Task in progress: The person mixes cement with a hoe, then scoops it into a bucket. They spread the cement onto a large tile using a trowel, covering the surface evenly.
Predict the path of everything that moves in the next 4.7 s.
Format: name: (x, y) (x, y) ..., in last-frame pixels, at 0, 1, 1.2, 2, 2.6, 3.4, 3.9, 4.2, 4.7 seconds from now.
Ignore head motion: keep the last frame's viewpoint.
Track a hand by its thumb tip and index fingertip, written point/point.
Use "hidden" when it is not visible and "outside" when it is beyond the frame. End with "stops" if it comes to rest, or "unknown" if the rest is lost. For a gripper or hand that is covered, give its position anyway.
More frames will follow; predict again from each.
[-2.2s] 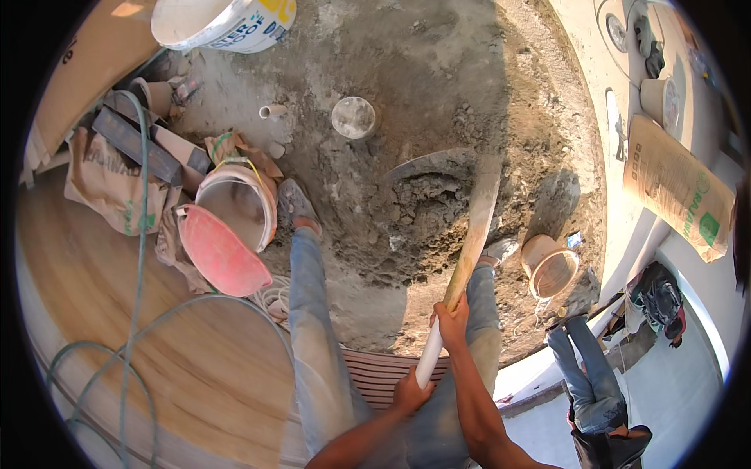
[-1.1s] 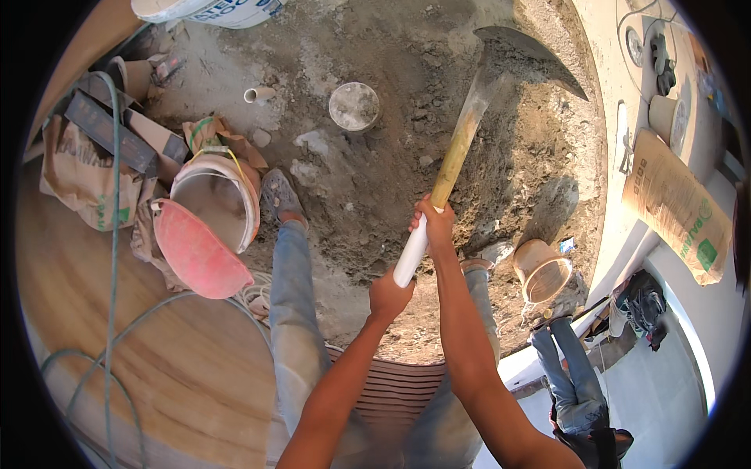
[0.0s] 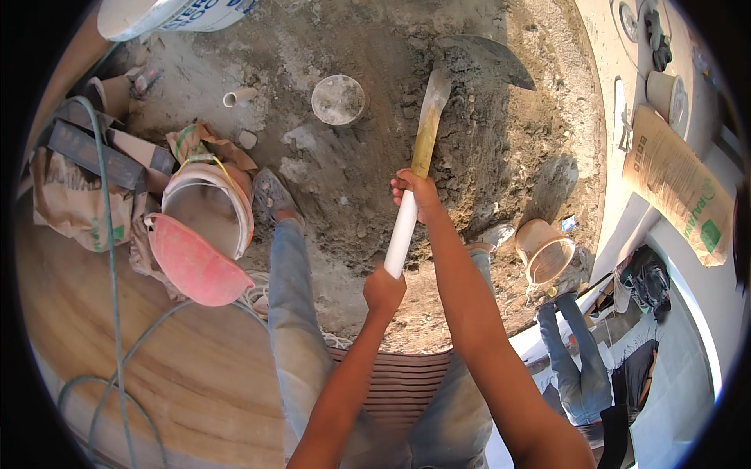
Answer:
hoe with wooden handle and white pipe grip: (425, 147) (461, 135) (464, 131) (514, 99) (454, 271) (329, 6) (439, 132) (452, 249) (565, 258)
left hand: (400, 276)/(385, 269) (409, 255)/(390, 246) (407, 254)/(390, 242) (481, 234)/(467, 220) (403, 409)/(391, 392) (464, 138)/(451, 143) (515, 287)/(493, 275) (407, 413)/(395, 384) (436, 370)/(427, 354)
right hand: (398, 169)/(400, 171) (433, 145)/(436, 147) (432, 150)/(436, 149) (491, 110)/(483, 123) (427, 298)/(429, 298) (350, 29)/(366, 29) (440, 158)/(446, 160) (422, 274)/(428, 270) (576, 224)/(575, 229)

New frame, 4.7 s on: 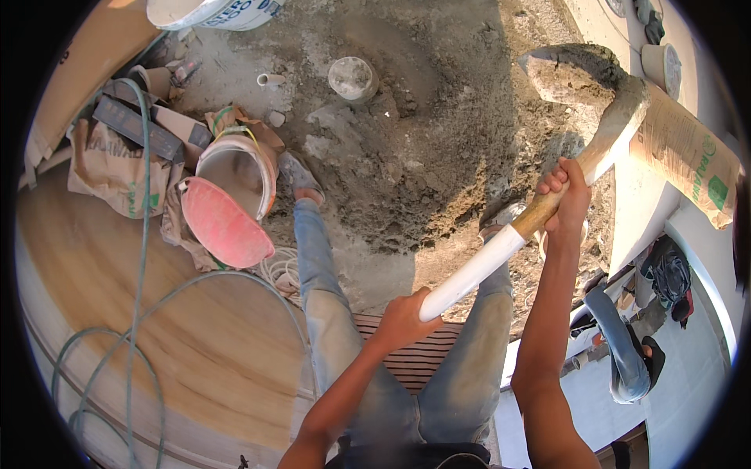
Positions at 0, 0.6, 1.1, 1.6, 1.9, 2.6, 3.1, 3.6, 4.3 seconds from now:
hoe with wooden handle and white pipe grip: (557, 193) (438, 241) (518, 167) (493, 256) (520, 169) (563, 196) (402, 254) (386, 264) (570, 180)
left hand: (438, 318)/(431, 302) (319, 344)/(308, 334) (424, 279)/(415, 272) (422, 347)/(415, 335) (448, 277)/(435, 270) (489, 281)/(474, 272) (277, 326)/(269, 313) (260, 334)/(253, 327) (502, 238)/(493, 223)
right hand: (563, 160)/(563, 166) (428, 227)/(429, 230) (517, 144)/(516, 152) (485, 244)/(486, 248) (525, 138)/(525, 143) (569, 171)/(570, 176) (402, 238)/(402, 243) (387, 246)/(391, 250) (577, 164)/(573, 168)

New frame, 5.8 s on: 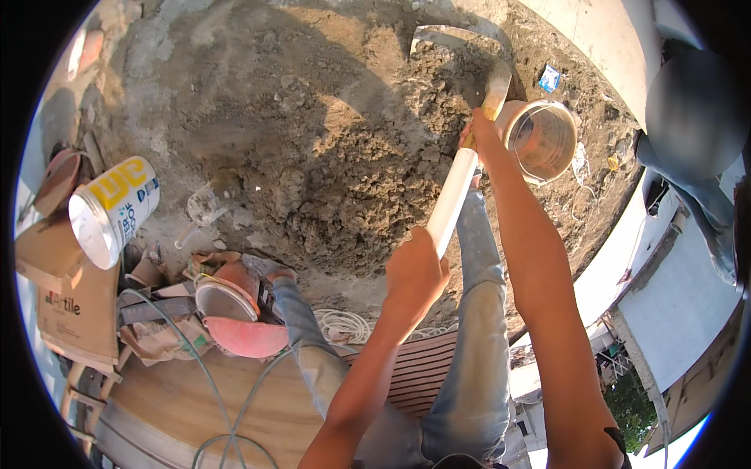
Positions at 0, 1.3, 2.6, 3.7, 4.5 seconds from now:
hoe with wooden handle and white pipe grip: (476, 131) (318, 106) (335, 181) (371, 267) (334, 233)
left hand: (439, 261)/(423, 248) (328, 266)/(309, 257) (372, 333)/(361, 325) (376, 380)/(365, 374) (333, 334)/(323, 328)
right hand: (474, 109)/(472, 122) (328, 106)/(333, 111) (349, 183)/(367, 176) (370, 234)/(375, 236) (299, 215)/(304, 220)

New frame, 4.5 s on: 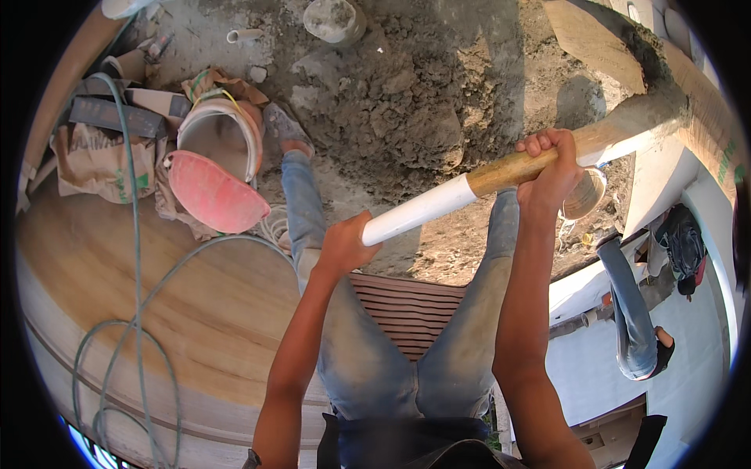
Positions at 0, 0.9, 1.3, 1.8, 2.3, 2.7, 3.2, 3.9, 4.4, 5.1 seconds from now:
hoe with wooden handle and white pipe grip: (540, 159) (438, 48) (439, 208) (529, 136) (426, 224) (581, 178) (408, 223) (417, 235) (414, 248) (489, 216)
left hand: (380, 240)/(371, 228) (432, 225)/(413, 217) (397, 367)/(379, 354) (450, 277)/(436, 260) (335, 338)/(311, 326) (464, 260)/(443, 246) (306, 312)/(297, 317) (173, 183)/(218, 169) (448, 244)/(438, 243) unknown
right hand: (551, 131)/(550, 137) (426, 19)/(431, 26) (428, 187)/(432, 190) (533, 98)/(535, 103) (425, 198)/(429, 200) (600, 149)/(597, 154) (416, 196)/(418, 200) (443, 237)/(436, 239) (400, 244)/(404, 248) (426, 213)/(424, 218)

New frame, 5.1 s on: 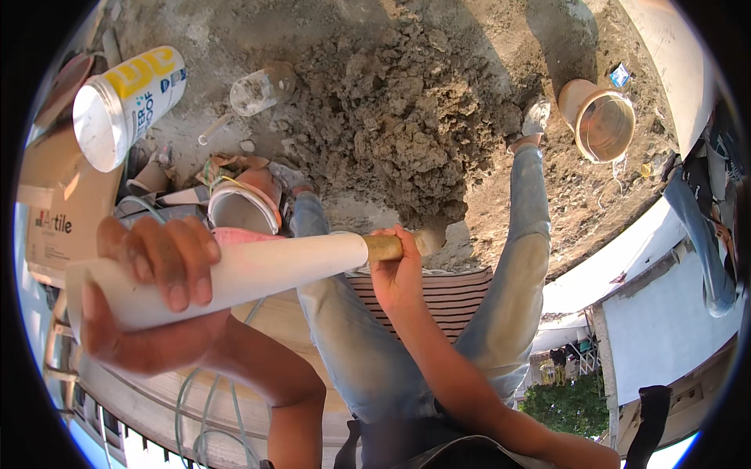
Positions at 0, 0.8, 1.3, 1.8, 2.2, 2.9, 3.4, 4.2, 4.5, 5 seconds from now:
hoe with wooden handle and white pipe grip: (381, 247) (433, 224) (400, 269) (349, 221) (354, 268) (300, 223) (300, 264) (441, 152) (363, 166) (293, 152)
left hand: (92, 295)/(137, 271) (366, 361)/(360, 324) (352, 248)/(350, 249) (359, 303)/(341, 281) (194, 401)/(201, 362) (282, 279)/(270, 264) (238, 410)/(234, 393) (405, 265)/(433, 268) (427, 252)/(449, 248) (354, 149)/(377, 137)
right hand: (395, 230)/(396, 234) (428, 201)/(434, 205) (413, 259)/(411, 261) (352, 204)/(360, 213) (374, 235)/(375, 241) (316, 205)/(321, 209) (330, 220)/(337, 228) (390, 167)/(404, 156) (341, 206)/(338, 189) (298, 160)/(281, 147)

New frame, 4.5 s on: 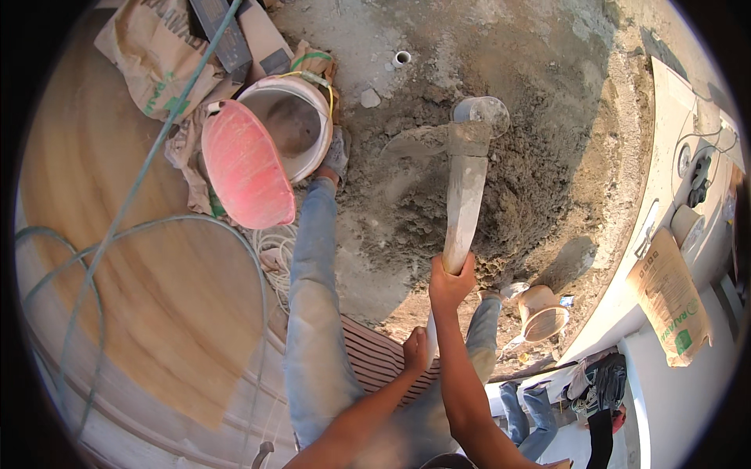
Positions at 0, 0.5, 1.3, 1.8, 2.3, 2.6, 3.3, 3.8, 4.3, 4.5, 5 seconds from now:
hoe with wooden handle and white pipe grip: (458, 240) (427, 168) (543, 283) (523, 87) (544, 133) (538, 194) (554, 250) (523, 196) (537, 258) (540, 316) (541, 273)
left hand: (421, 329)/(429, 334) (487, 237)/(487, 238) (524, 368)/(519, 344) (525, 217)/(506, 203) (575, 254)/(555, 241) (518, 296)/(503, 274) (469, 347)/(473, 321) (518, 296)/(509, 300) (488, 375)/(478, 362) (473, 419)/(466, 403) (454, 355)/(445, 346)
right hand: (440, 258)/(456, 248) (424, 177)/(433, 157) (527, 300)/(536, 295) (511, 53)/(516, 57) (526, 111)/(532, 114) (534, 163)/(536, 168) (552, 234)/(555, 237) (513, 167)/(528, 167) (525, 257)/(528, 255) (541, 311)/(543, 306) (544, 258)/(543, 259)

